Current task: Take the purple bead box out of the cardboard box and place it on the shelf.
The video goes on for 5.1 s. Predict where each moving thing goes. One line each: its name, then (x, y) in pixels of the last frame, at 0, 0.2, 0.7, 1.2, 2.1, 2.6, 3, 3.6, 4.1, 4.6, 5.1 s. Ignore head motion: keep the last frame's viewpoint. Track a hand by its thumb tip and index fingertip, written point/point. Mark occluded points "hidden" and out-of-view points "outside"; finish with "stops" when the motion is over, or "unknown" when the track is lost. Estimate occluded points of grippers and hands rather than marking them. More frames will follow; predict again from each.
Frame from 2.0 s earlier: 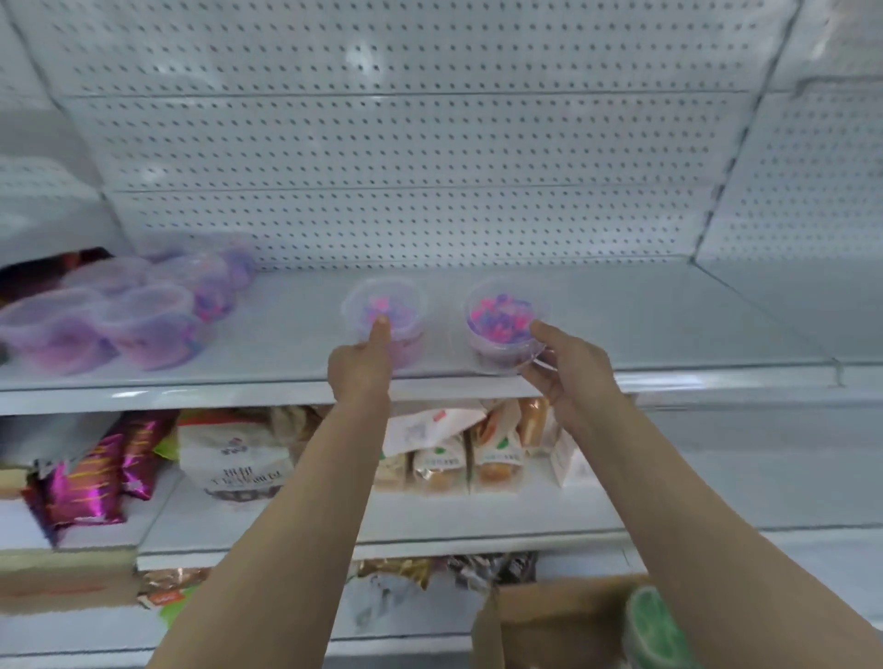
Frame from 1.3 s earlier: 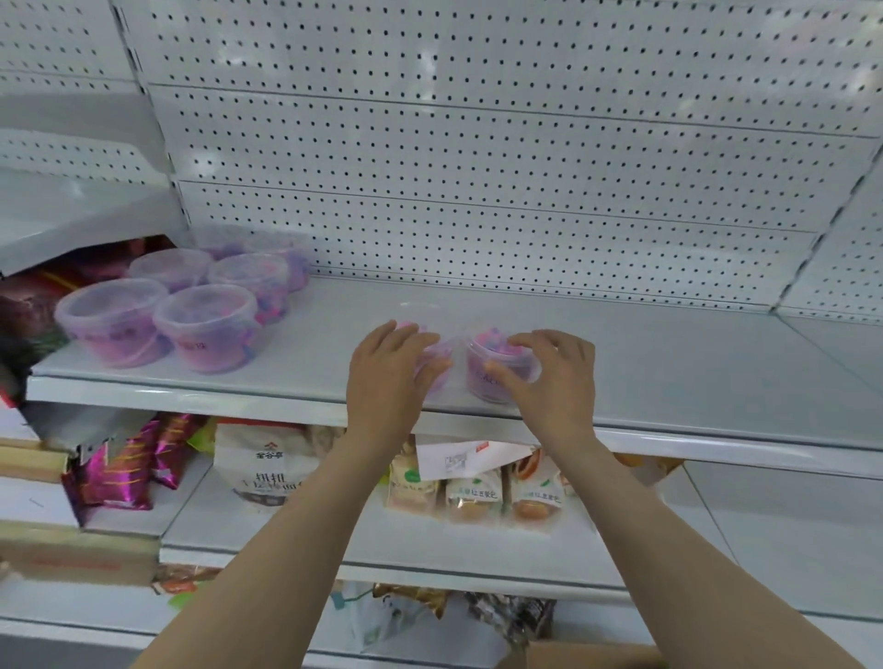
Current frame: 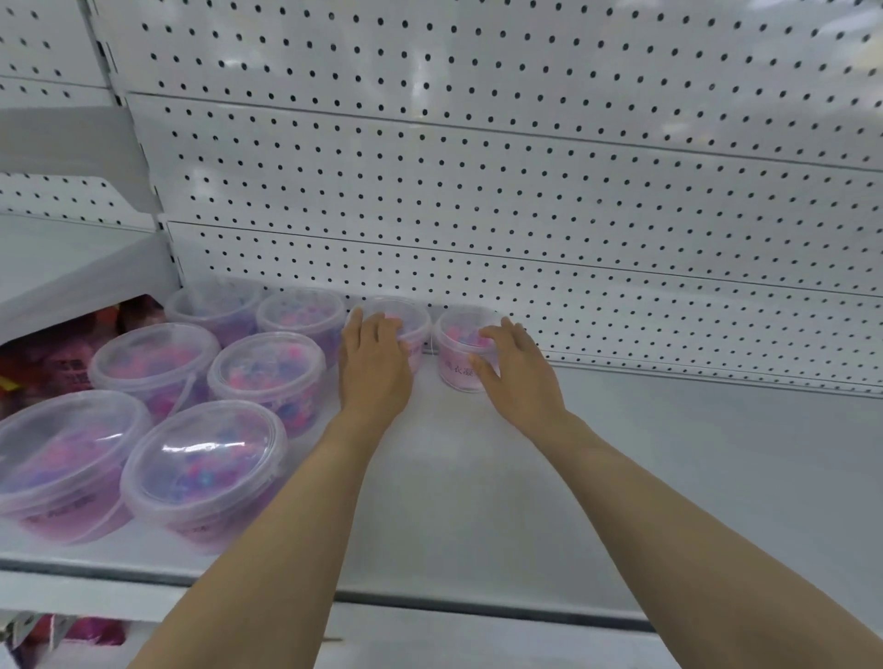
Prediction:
purple bead tub: (400, 331) (377, 331) (389, 336) stops
left hand: (397, 346)/(390, 326) (432, 339)/(417, 308) (815, 410)/(786, 331) outside outside outside outside outside outside outside outside
right hand: (474, 356)/(484, 330) (509, 349)/(513, 314) outside outside outside outside outside outside outside outside outside

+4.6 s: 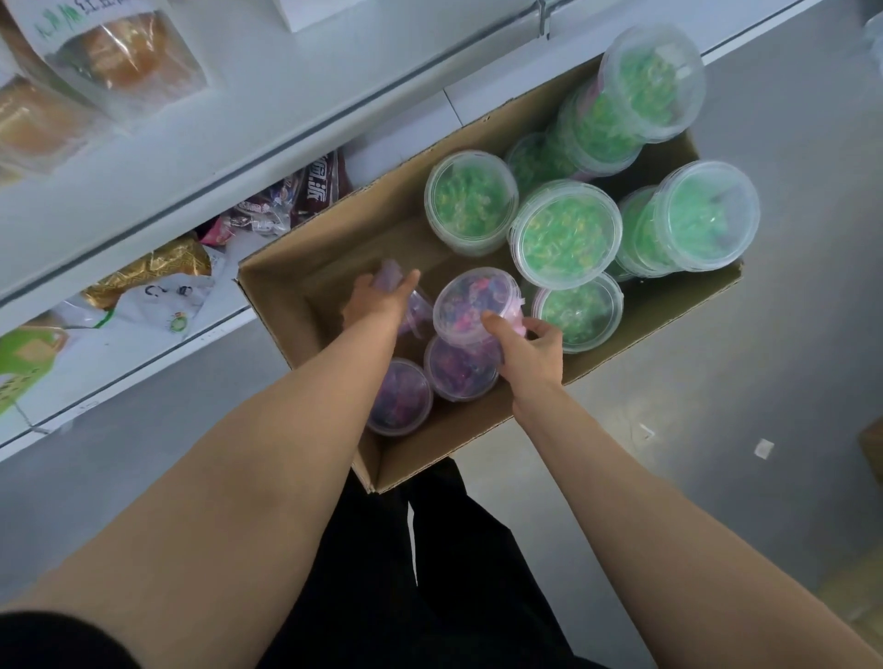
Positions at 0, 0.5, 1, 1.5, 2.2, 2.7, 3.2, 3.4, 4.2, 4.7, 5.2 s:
purple bead tub: (406, 299) (404, 309) (381, 310) outside hidden hidden hidden hidden hidden hidden hidden
purple bead tub: (479, 309) (479, 305) (477, 324) (470, 104) hidden hidden hidden hidden hidden hidden hidden
left hand: (419, 264)/(383, 285) (419, 274)/(374, 299) (382, 311)/(333, 316) outside unknown
right hand: (482, 315)/(520, 321) (485, 310)/(521, 321) (489, 330)/(526, 332) (558, 157)/(578, 119) unknown

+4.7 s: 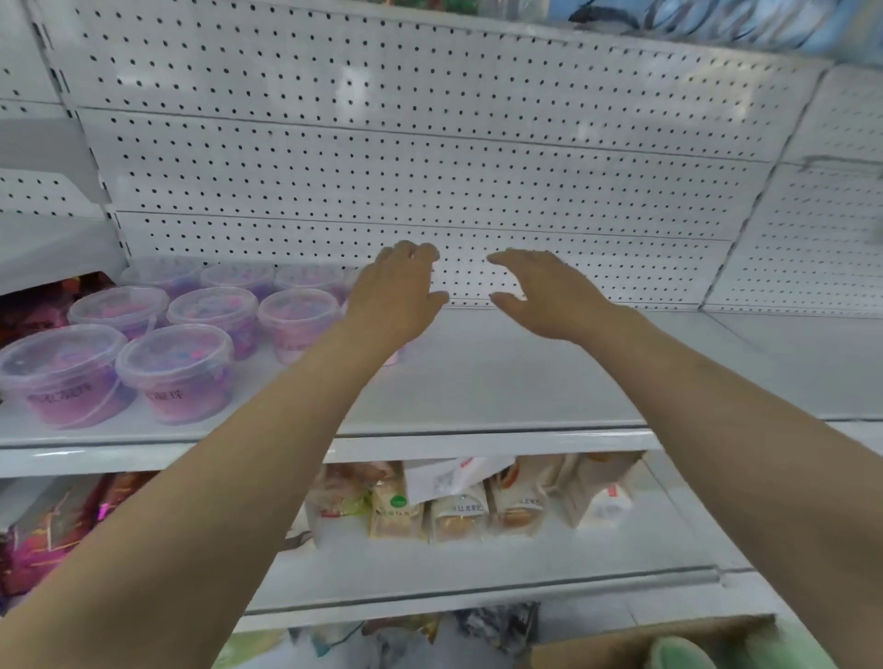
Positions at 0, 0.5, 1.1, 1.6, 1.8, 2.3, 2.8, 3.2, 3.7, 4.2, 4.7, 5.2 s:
purple bead tub: outside outside outside outside outside outside outside outside outside (637, 550) (338, 390) (280, 371)
purple bead tub: outside outside outside outside outside outside outside outside outside (732, 538) (450, 376) (382, 371)
left hand: (454, 290)/(442, 252) (794, 379)/(766, 321) (717, 631)/(695, 589) outside outside outside outside outside outside/(585, 667) (596, 531)/(544, 518) (316, 387)/(278, 387) (276, 361)/(237, 356)
right hand: (506, 289)/(503, 249) (861, 372)/(845, 307) (767, 646)/(749, 600) outside outside outside outside outside outside (752, 545)/(712, 532) (481, 387)/(473, 394) (408, 363)/(414, 390)

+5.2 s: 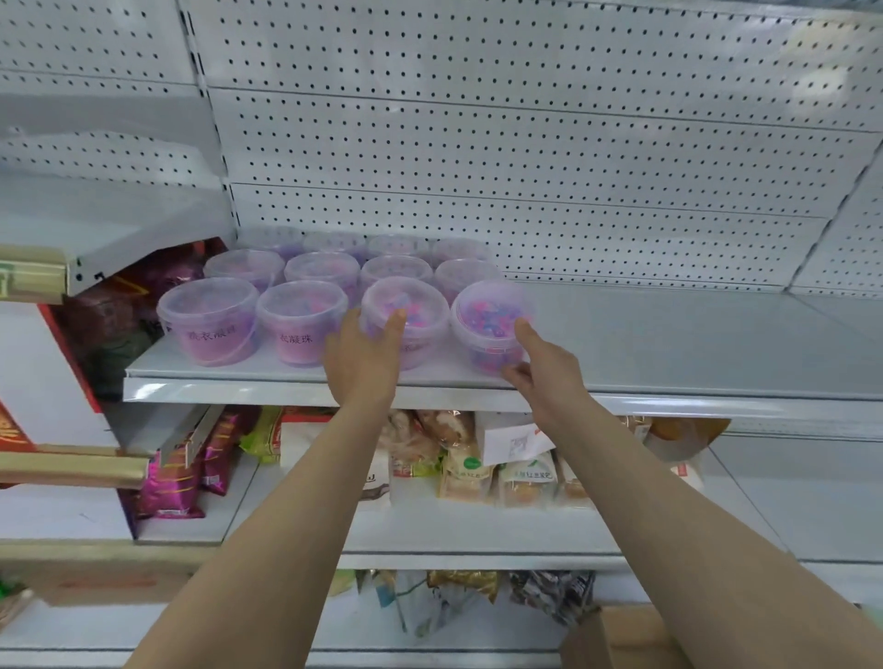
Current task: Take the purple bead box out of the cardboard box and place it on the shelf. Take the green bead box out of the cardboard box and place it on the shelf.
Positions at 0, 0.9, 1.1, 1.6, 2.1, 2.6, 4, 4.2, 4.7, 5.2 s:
purple bead tub: (493, 323) (479, 331) (476, 331) (480, 331) (478, 330) (474, 328) hidden hidden hidden hidden
left hand: (398, 309)/(357, 306) (402, 334)/(393, 315) (404, 331)/(393, 316) (404, 331)/(391, 314) (403, 330)/(392, 315) (404, 330)/(393, 315) outside outside/(875, 659) outside outside
right hand: (515, 317)/(515, 345) (496, 344)/(495, 315) (488, 327)/(502, 301) (496, 337)/(490, 311) (483, 343)/(490, 312) (465, 329)/(476, 312) outside outside outside outside

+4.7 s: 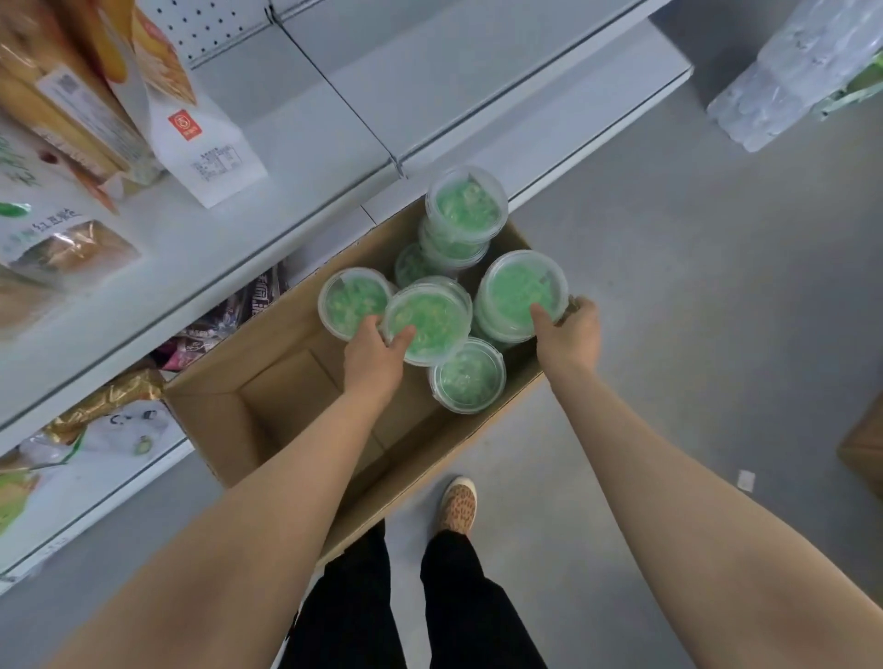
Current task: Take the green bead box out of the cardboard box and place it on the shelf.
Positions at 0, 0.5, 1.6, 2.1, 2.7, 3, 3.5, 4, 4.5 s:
left hand: (413, 325)/(382, 319) (423, 319)/(402, 330) outside unknown
right hand: (531, 305)/(559, 302) (539, 300)/(554, 321) outside/(249, 1) unknown

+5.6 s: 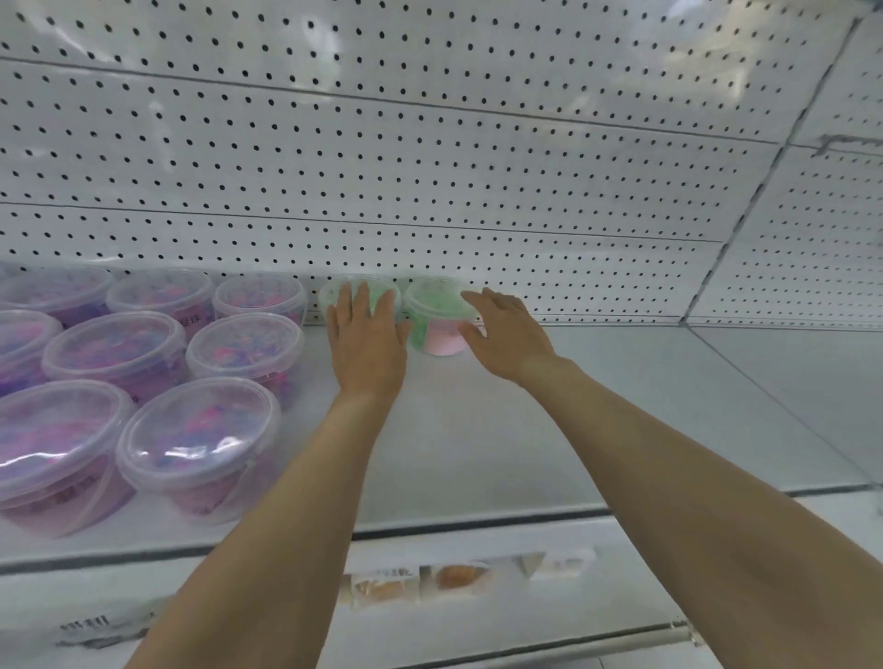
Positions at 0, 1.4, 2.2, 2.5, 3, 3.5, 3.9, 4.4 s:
green bead tub: outside outside outside outside outside outside outside (447, 463)
green bead tub: outside outside outside outside outside outside (748, 530) (530, 416)
left hand: (400, 320)/(384, 293) outside outside outside outside outside outside (440, 466)/(363, 477)
right hand: (465, 321)/(467, 290) outside outside outside outside outside outside (618, 458)/(603, 467)

